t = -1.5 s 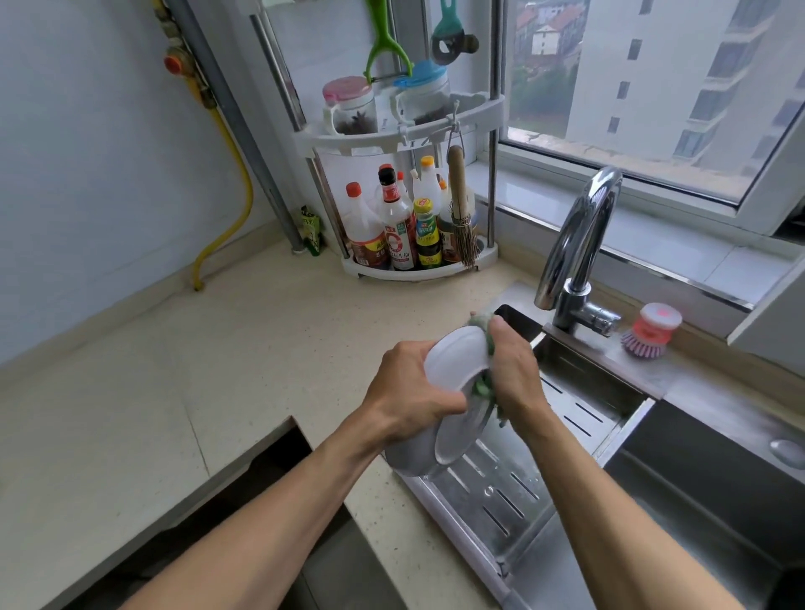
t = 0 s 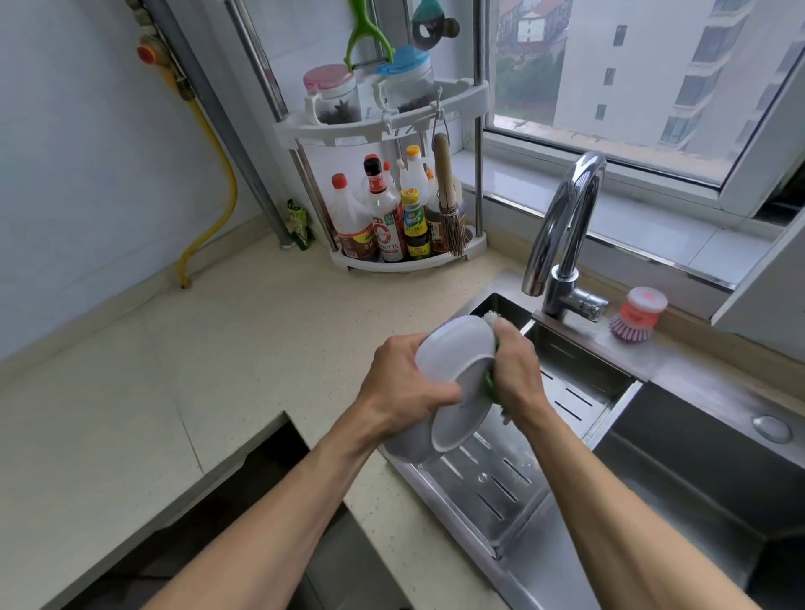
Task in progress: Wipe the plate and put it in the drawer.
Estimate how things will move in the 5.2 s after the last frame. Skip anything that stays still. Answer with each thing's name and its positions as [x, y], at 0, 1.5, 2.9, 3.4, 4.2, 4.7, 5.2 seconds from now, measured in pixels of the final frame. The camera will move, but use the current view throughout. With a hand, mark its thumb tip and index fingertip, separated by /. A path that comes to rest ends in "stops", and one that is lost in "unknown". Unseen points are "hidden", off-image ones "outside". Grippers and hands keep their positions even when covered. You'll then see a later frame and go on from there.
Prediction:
white plate with red flowers: [447, 387] [447, 396] [423, 347] [424, 367] [431, 353] [437, 366] [401, 348]
green and white dishcloth: [492, 371] [493, 324] [463, 350] [442, 329] [480, 347] [472, 337] [435, 354]
left hand: [460, 396]/[455, 359] [474, 389]/[465, 357] [425, 335]/[401, 319] [427, 353]/[412, 332] [439, 363]/[422, 342] [428, 351]/[411, 330] [407, 339]/[381, 326]
right hand: [501, 315]/[473, 332] [462, 312]/[448, 303] [463, 344]/[464, 327] [440, 329]/[437, 293] [476, 333]/[480, 312] [466, 329]/[463, 302] [432, 356]/[433, 325]

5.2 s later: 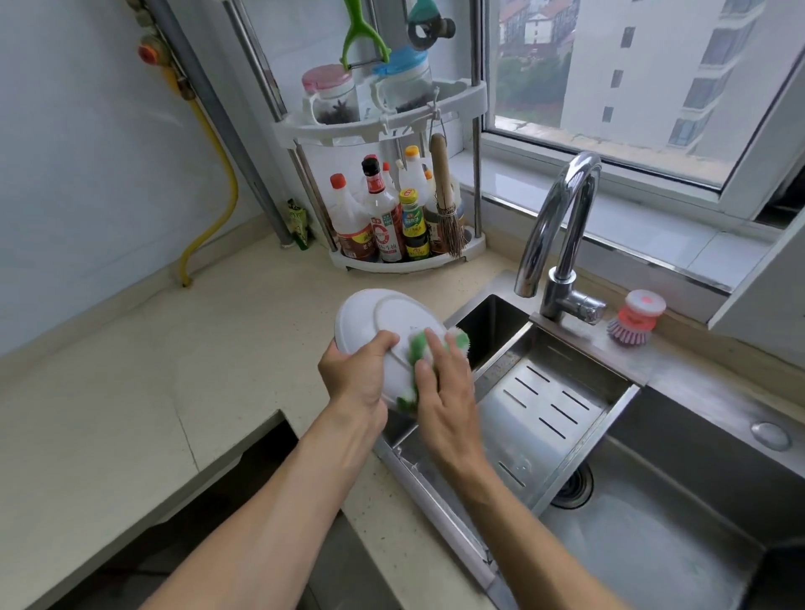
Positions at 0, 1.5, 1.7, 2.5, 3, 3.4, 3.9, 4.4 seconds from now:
white plate with red flowers: [392, 348] outside outside outside outside outside outside outside
green and white dishcloth: [426, 355] outside outside outside outside outside outside outside
left hand: [398, 339]/[372, 326] outside outside outside outside outside outside outside
right hand: [423, 356]/[425, 326] outside outside outside outside outside outside outside

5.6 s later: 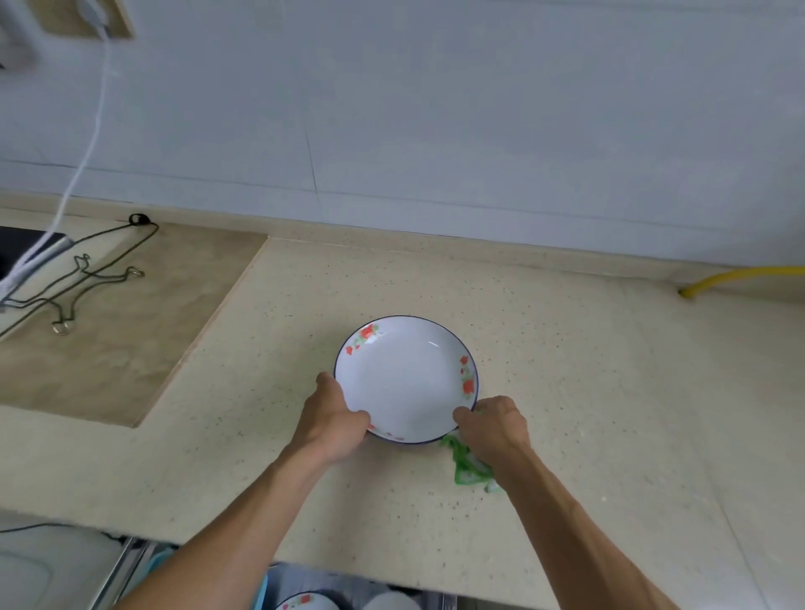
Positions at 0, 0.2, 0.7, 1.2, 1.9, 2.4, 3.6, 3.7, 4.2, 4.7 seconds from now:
white plate with red flowers: [406, 379] [435, 407] outside outside hidden hidden hidden hidden hidden hidden
green and white dishcloth: [469, 463] [506, 524] outside hidden hidden hidden hidden hidden hidden hidden
left hand: [364, 420]/[349, 388] [378, 452]/[362, 409] outside/[692, 605] outside unknown
right hand: [465, 416]/[464, 428] [503, 464]/[501, 486] outside unknown

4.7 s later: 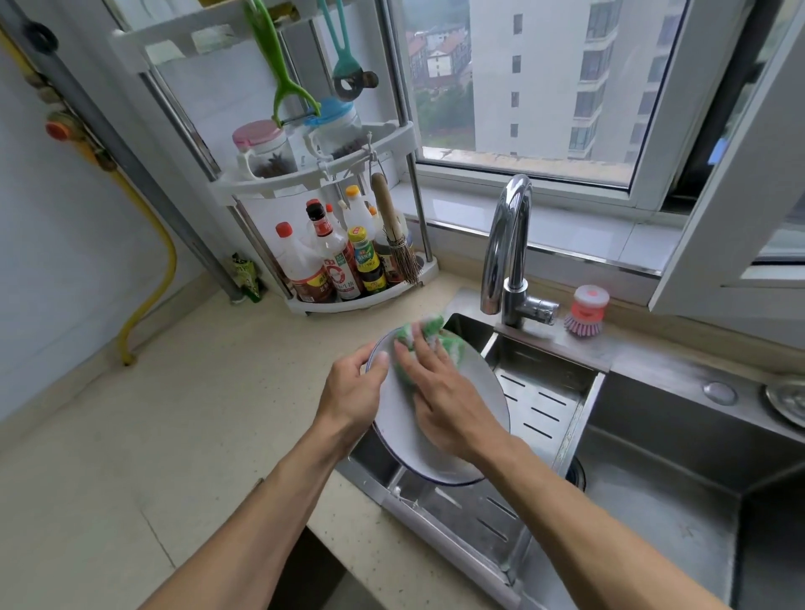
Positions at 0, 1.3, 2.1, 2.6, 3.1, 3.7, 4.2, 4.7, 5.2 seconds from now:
white plate with red flowers: [434, 402] [429, 387] [435, 385] [418, 368] [422, 367] [412, 365] [416, 380] [428, 398] [413, 390]
green and white dishcloth: [431, 340] [407, 418] [415, 394] [425, 398] [420, 407] [414, 392] [414, 412] [461, 386] [442, 419]
left hand: [382, 350]/[399, 347] [375, 343]/[384, 344] [386, 338]/[391, 333] [369, 328]/[369, 320] [370, 330]/[370, 323] [382, 378]/[358, 351] [363, 363]/[365, 343] [382, 359]/[394, 348] [361, 352]/[376, 345]
right hand: [412, 371]/[399, 328] [433, 432]/[391, 412] [429, 407]/[410, 365] [430, 409]/[398, 378] [435, 458]/[395, 404] [424, 433]/[395, 393] [421, 437]/[398, 406] [466, 405]/[449, 372] [452, 431]/[429, 417]

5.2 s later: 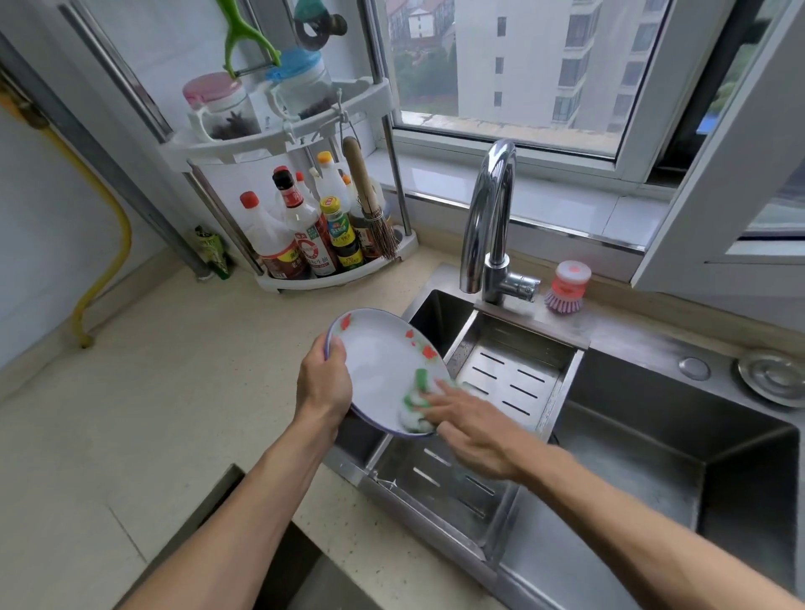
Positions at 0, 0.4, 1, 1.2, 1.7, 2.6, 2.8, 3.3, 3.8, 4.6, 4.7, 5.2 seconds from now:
white plate with red flowers: [389, 372] [425, 414] [415, 384] [413, 397] [394, 379] [424, 427] [417, 436] [425, 422] [417, 450] [391, 435] [394, 432] [386, 441]
green and white dishcloth: [419, 402] [413, 350] [393, 385] [426, 345] [441, 406] [459, 379] [434, 353] [474, 394] [423, 353] [402, 354] [424, 378] [402, 359]
left hand: [333, 334]/[349, 326] [368, 352]/[389, 353] [352, 347]/[378, 346] [350, 350]/[375, 351] [357, 352]/[360, 359] [442, 422]/[433, 392] [439, 414]/[434, 391] [444, 423]/[432, 384] [428, 435]/[428, 411] [413, 413]/[407, 390] [408, 423]/[404, 393] [400, 434]/[399, 394]
right hand: [429, 415]/[406, 400] [433, 378]/[403, 344] [393, 410]/[358, 372] [417, 374]/[404, 340] [437, 417]/[442, 411] [460, 339]/[438, 339] [416, 368]/[406, 336] [469, 337]/[443, 355] [420, 347]/[422, 374] [398, 365]/[375, 341] [423, 342]/[395, 350] [396, 337]/[393, 373]

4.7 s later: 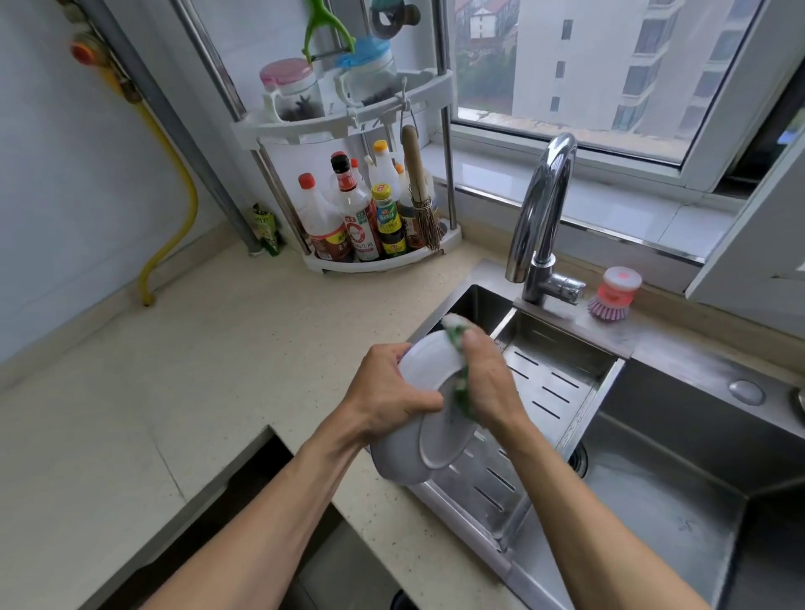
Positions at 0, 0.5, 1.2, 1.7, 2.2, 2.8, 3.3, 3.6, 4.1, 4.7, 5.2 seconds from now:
white plate with red flowers: [425, 409] [417, 417] [430, 398] [429, 406] [427, 398] [427, 395] [413, 417] [411, 403] [416, 394] [424, 389] [420, 364]
green and white dishcloth: [459, 362] [439, 341] [463, 358] [485, 379] [455, 343] [477, 380] [410, 335] [414, 326] [437, 348] [459, 345] [451, 331]
left hand: [440, 401]/[438, 374] [431, 411]/[433, 374] [450, 398]/[439, 355] [449, 411]/[445, 365] [438, 402]/[436, 367] [434, 409]/[438, 361] [433, 407]/[437, 379] [435, 388]/[427, 354] [421, 378]/[410, 350] [425, 373]/[414, 340] [425, 351]/[403, 326]
right hand: [462, 326]/[433, 332] [436, 319]/[430, 353] [463, 317]/[439, 314] [462, 311]/[464, 352] [459, 314]/[434, 323] [480, 325]/[452, 349] [412, 337]/[404, 335] [421, 326]/[409, 306] [442, 339]/[443, 307] [460, 305]/[445, 304] [456, 318]/[465, 291]

